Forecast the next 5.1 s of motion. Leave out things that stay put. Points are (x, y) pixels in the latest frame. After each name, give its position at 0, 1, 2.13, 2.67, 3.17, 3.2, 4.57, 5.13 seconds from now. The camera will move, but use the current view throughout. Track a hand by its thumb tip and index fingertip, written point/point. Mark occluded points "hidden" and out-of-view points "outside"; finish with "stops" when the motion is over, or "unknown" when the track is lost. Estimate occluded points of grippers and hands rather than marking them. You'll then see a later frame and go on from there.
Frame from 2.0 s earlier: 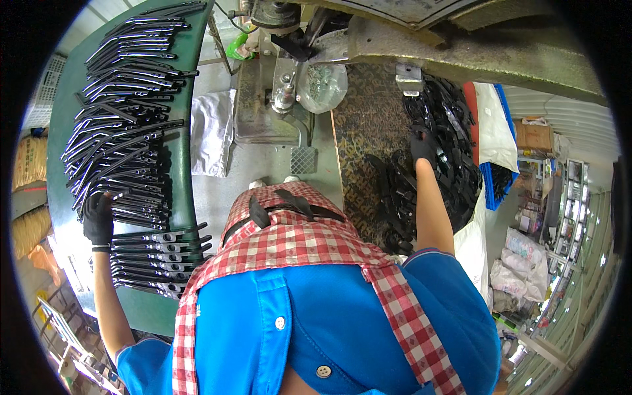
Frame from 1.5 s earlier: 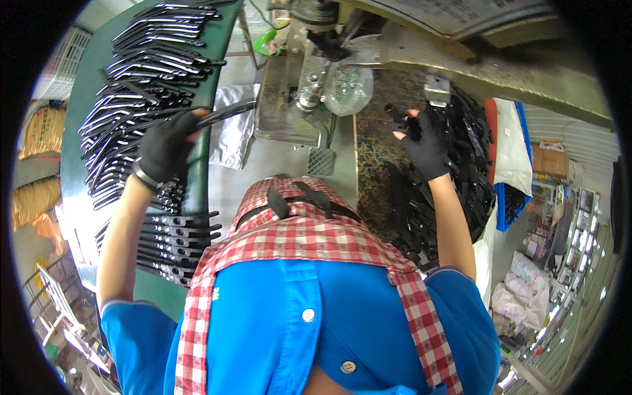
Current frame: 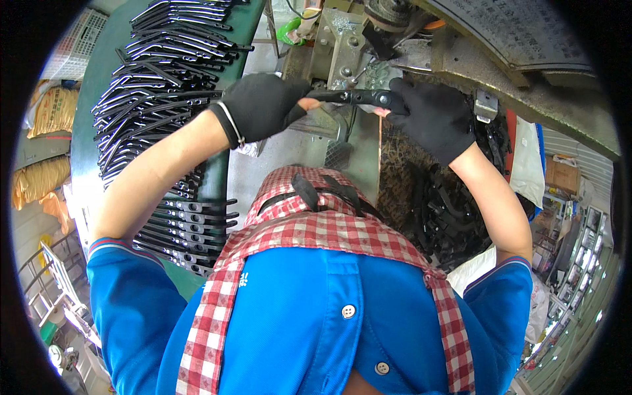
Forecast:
bent black metal wiper arm: (259, 97) (251, 52) (184, 125) (152, 218) (153, 207) (153, 204) hidden hidden
black wiper arm head bracket: (385, 100) (386, 86) (326, 111) (217, 217) (213, 207) (213, 206) hidden hidden
black wiper arm head bracket: hidden hidden hidden hidden hidden hidden (399, 111) (387, 109)
left hand: (314, 105)/(296, 96) (318, 69)/(322, 54) (223, 122)/(235, 107) (160, 227)/(160, 221) (165, 192)/(165, 182) (166, 190)/(167, 180) (302, 118)/(291, 104) (284, 119)/(269, 110)
right hand: (379, 116)/(391, 92) (376, 95)/(393, 74) (376, 83)/(380, 76) (387, 70)/(386, 69) (384, 60)/(382, 54) (383, 61)/(380, 54) (429, 111)/(414, 103) (379, 154)/(378, 146)

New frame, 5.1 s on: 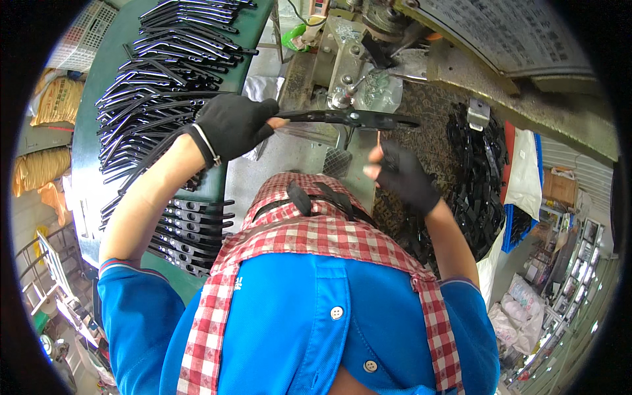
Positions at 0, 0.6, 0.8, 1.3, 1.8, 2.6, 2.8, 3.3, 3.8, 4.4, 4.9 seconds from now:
bent black metal wiper arm: (247, 118) (258, 108) (258, 116) (269, 64) (264, 55) (249, 55) (255, 55) (136, 184) (144, 204) (155, 200) (149, 196)
black wiper arm head bracket: (383, 120) (385, 137) (387, 130) (397, 91) (391, 97) (393, 102) (405, 89) (221, 190) (207, 204) (199, 206) (195, 206)
left hand: (281, 127)/(266, 118) (204, 108)/(197, 104) (210, 119)/(200, 126) (217, 69)/(211, 72) (249, 63)/(251, 45) (293, 71)/(302, 55) (309, 73)/(332, 53) (155, 188)/(162, 183) (150, 212)/(151, 205) (159, 196)/(160, 179) (147, 188)/(149, 177)
right hand: (374, 166)/(373, 158) (380, 158)/(391, 145) (383, 143)/(396, 128) (389, 106)/(394, 90) (380, 114)/(396, 107) (361, 144)/(363, 140) (363, 134)/(364, 130) (374, 95)/(375, 88) (382, 86)/(384, 83) (364, 71)/(364, 73) (412, 108)/(416, 101)

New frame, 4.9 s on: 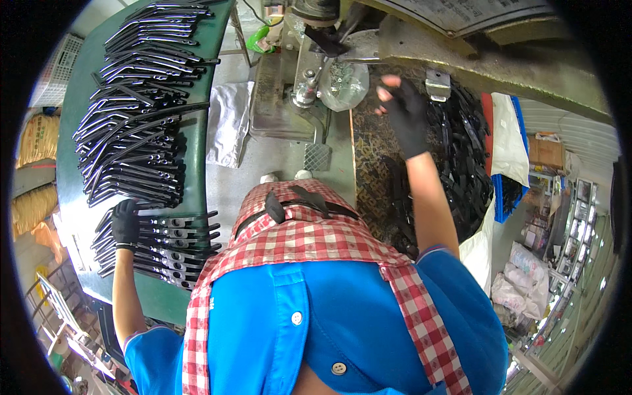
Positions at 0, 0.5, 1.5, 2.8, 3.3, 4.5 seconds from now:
bent black metal wiper arm: hidden (142, 133) (194, 126) (230, 56) (226, 46) (215, 65)
black wiper arm head bracket: hidden (423, 169) (339, 137) (359, 74) (358, 82) (386, 76)
left hand: (133, 210)/(133, 200) (136, 147)/(140, 132) (245, 138)/(223, 124) (286, 67)/(264, 60) (287, 65)/(273, 50) (277, 76)/(290, 53)
right hand: (381, 94)/(384, 87) (420, 172)/(430, 161) (339, 126)/(345, 129) (353, 61)/(362, 66) (357, 67)/(371, 80) (330, 114)/(332, 111)

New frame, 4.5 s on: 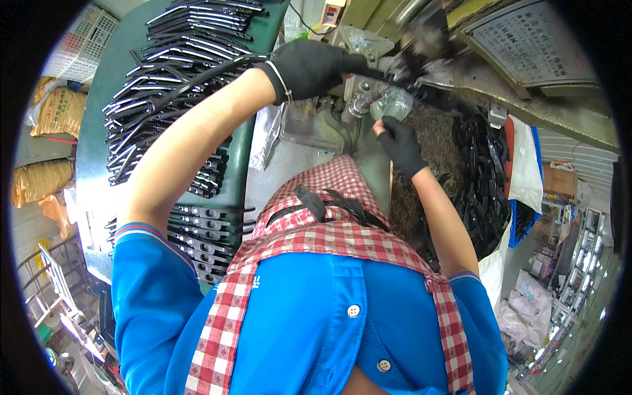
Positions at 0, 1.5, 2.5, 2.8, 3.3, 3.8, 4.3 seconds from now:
bent black metal wiper arm: (281, 62) (163, 206) hidden hidden hidden hidden hidden
black wiper arm head bracket: (436, 98) (221, 211) hidden hidden hidden hidden hidden
bent black metal wiper arm: hidden hidden (157, 147) (205, 145) (289, 145) (287, 137) (296, 73)
black wiper arm head bracket: hidden hidden (456, 182) (468, 157) (421, 135) (397, 133) (407, 94)
left hand: (341, 83)/(354, 65) (172, 196)/(165, 186) (156, 158)/(160, 140) (239, 145)/(232, 132) (324, 153)/(301, 147) (326, 146)/(305, 138) (346, 86)/(330, 74)
right hand: (376, 127)/(376, 125) (396, 82)/(392, 81) (452, 174)/(452, 175) (495, 150)/(489, 150) (470, 118)/(460, 134) (440, 104)/(433, 128) (418, 88)/(418, 81)

